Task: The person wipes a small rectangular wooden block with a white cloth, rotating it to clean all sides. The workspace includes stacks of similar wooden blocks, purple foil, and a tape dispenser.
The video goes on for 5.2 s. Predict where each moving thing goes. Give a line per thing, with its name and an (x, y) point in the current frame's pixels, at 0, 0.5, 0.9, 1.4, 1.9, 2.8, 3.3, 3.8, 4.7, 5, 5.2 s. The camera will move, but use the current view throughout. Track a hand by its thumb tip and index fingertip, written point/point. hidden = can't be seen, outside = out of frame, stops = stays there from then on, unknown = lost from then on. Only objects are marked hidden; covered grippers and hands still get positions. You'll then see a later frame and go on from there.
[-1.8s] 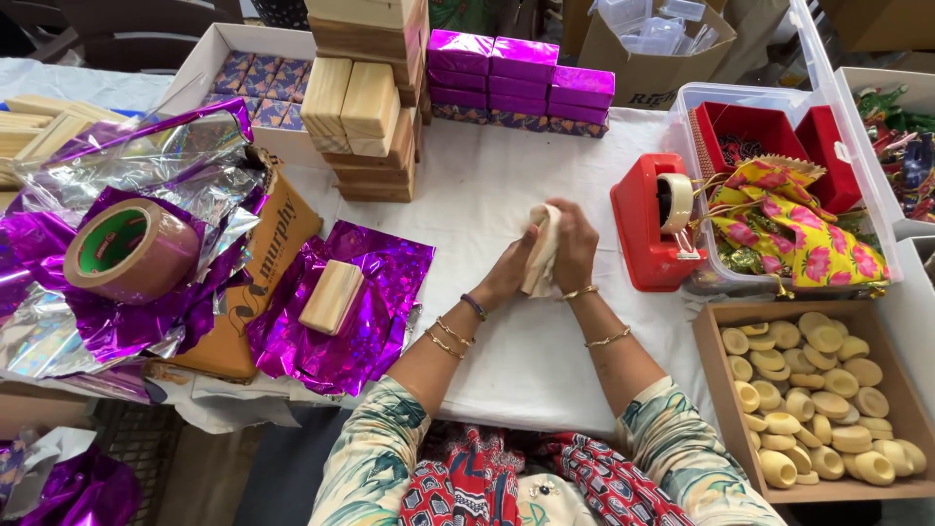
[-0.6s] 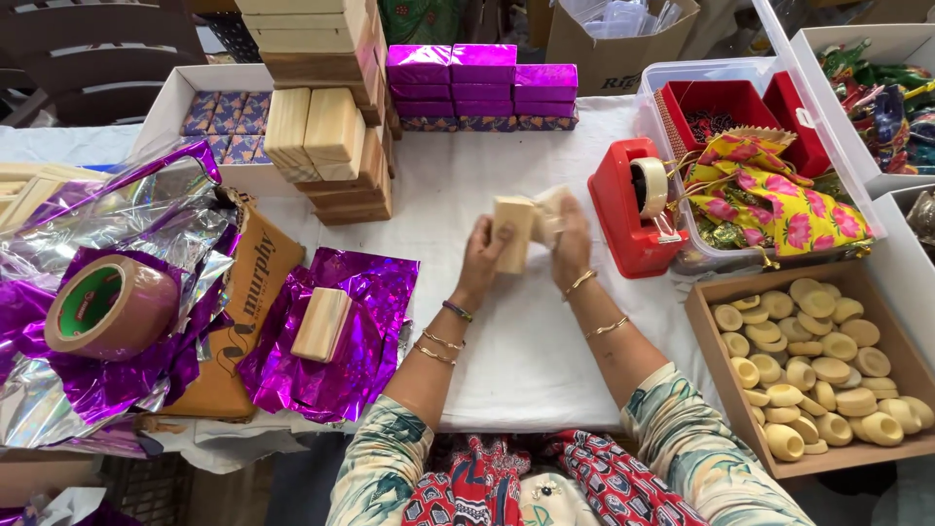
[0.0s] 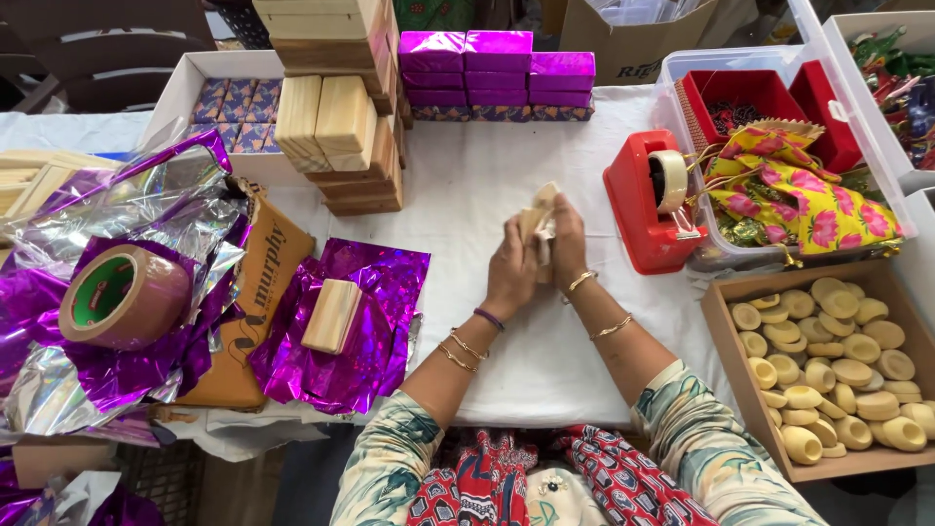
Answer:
small pale wooden block: (533, 238) (497, 206) (499, 208) (540, 236) (539, 230) (543, 205) (546, 188) (542, 192) (540, 223) (538, 229) (547, 213)
small white cloth: (546, 213) (526, 224) (555, 207) (490, 226) (503, 224) (513, 222) (547, 166) (512, 190) (546, 198) (554, 187) (507, 204)
left hand: (533, 232)/(522, 215) (492, 212)/(477, 192) (506, 224)/(482, 204) (507, 247)/(504, 232) (504, 242)/(500, 236) (608, 250)/(610, 199) (591, 468)/(696, 445) (638, 479)/(690, 484) (566, 230)/(531, 159) (546, 260)/(523, 217) (528, 247)/(518, 227)
right hand: (561, 195)/(539, 205) (502, 230)/(528, 211) (527, 219)/(552, 198) (494, 245)/(500, 224) (502, 239)/(502, 220) (514, 233)/(516, 220) (542, 173)/(549, 161) (513, 200)/(519, 189) (544, 206)/(547, 189) (552, 201)/(553, 181) (520, 225)/(516, 202)

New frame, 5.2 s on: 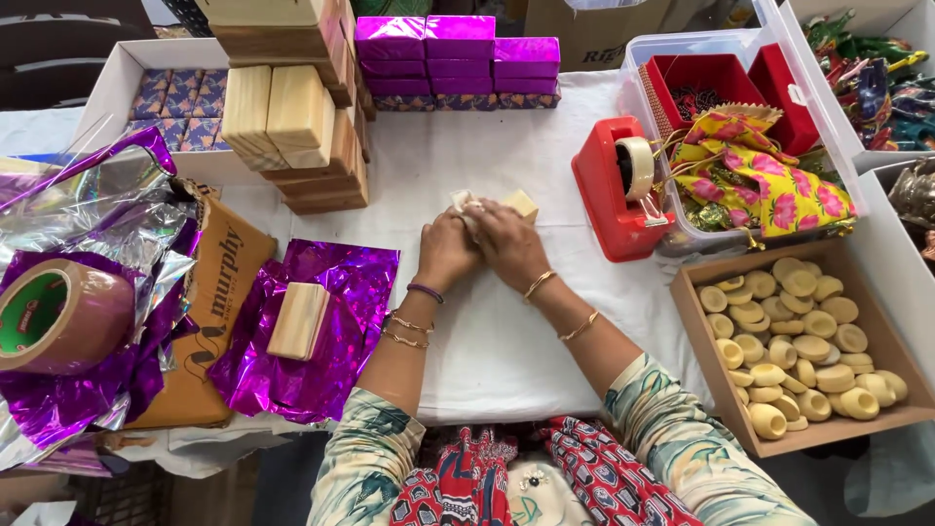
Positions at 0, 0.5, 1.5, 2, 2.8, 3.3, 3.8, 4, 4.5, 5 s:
small pale wooden block: (508, 213) (502, 215) (495, 220) (496, 219) (492, 223) stops
small white cloth: (466, 206) (480, 209) (520, 190) (527, 192) (510, 195) (522, 194) (508, 195) (482, 214) (503, 192) (493, 202)
right hand: (480, 228)/(475, 204) (491, 225)/(479, 203) (504, 203)/(509, 184) (512, 200)/(520, 181) (502, 210)/(501, 190) (508, 206)/(513, 186) (504, 208)/(506, 188) (485, 226)/(481, 201) (496, 208)/(497, 189) (488, 219)/(485, 196)

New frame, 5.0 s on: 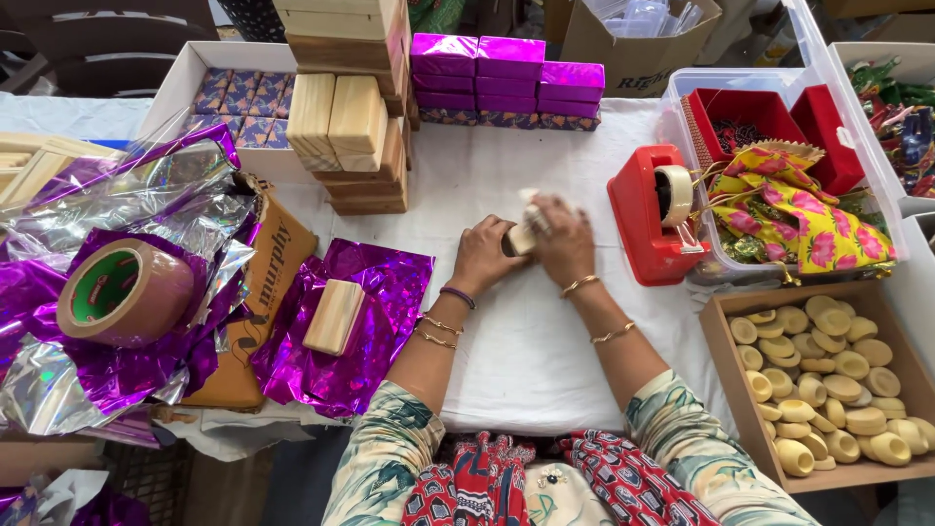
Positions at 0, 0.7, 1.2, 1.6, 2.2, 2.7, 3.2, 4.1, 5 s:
small pale wooden block: (527, 235) (527, 232) (535, 223) (533, 234) (540, 223) (536, 235) (537, 235) (533, 237) (538, 215)
small white cloth: (533, 212) (544, 220) (581, 204) (543, 205) (511, 227) (550, 199) (559, 200) (537, 206) (569, 200)
left hand: (532, 257)/(515, 230) (530, 259)/(515, 228) (536, 245)/(520, 211) (545, 264)/(524, 224) (531, 255)/(523, 215) (536, 261)/(526, 222) (538, 261)/(529, 225) (536, 260)/(527, 225) (532, 226)/(522, 209)
right hand: (528, 228)/(526, 205) (539, 230)/(543, 212) (578, 198)/(580, 193) (538, 216)/(544, 193) (516, 236)/(512, 216) (537, 218)/(538, 199) (552, 210)/(555, 193) (539, 219)/(539, 206) (570, 197)/(569, 186)

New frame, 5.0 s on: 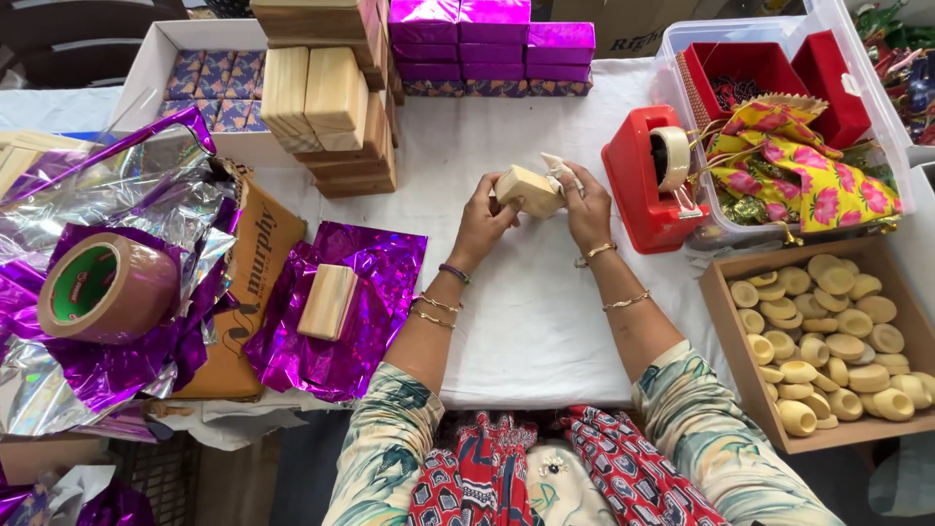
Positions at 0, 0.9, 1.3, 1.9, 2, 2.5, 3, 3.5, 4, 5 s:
small pale wooden block: (529, 191) (500, 220) (499, 227) (484, 212) (462, 203) (468, 186) (512, 217) (514, 206) stops
small white cloth: (561, 175) (520, 203) (518, 202) (512, 219) (477, 226) (551, 184) (517, 201) (535, 194) (541, 194) (532, 192)
left hand: (524, 203)/(512, 186) (478, 177)/(494, 170) (476, 177)/(491, 179) (464, 168)/(492, 160) (444, 165)/(474, 156) (489, 183)/(463, 155) (534, 226)/(514, 192) (533, 216)/(514, 196) (532, 213)/(517, 189) (529, 211)/(516, 199)
right hand: (562, 172)/(560, 160) (512, 218)/(506, 200) (505, 218)/(501, 202) (503, 219)/(495, 201) (486, 237)/(477, 221) (545, 176)/(548, 164) (526, 197)/(526, 182) (527, 207)/(528, 190) (530, 199)/(533, 189) (520, 200)/(526, 190)

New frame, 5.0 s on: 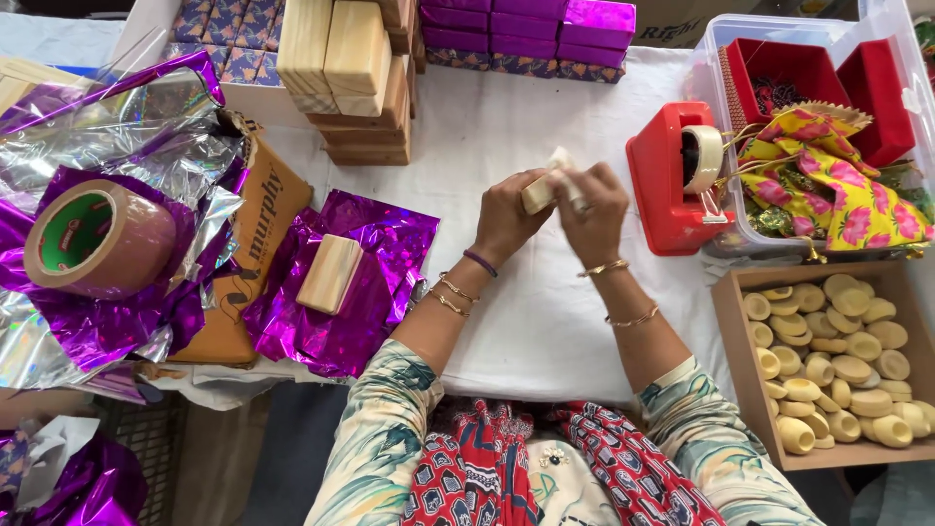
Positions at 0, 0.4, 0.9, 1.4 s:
small white cloth: (565, 175) (537, 196) (532, 196) (564, 180)
right hand: (551, 183)/(559, 172) (535, 200)/(542, 187) (523, 210)/(527, 196) (552, 194)/(556, 176)

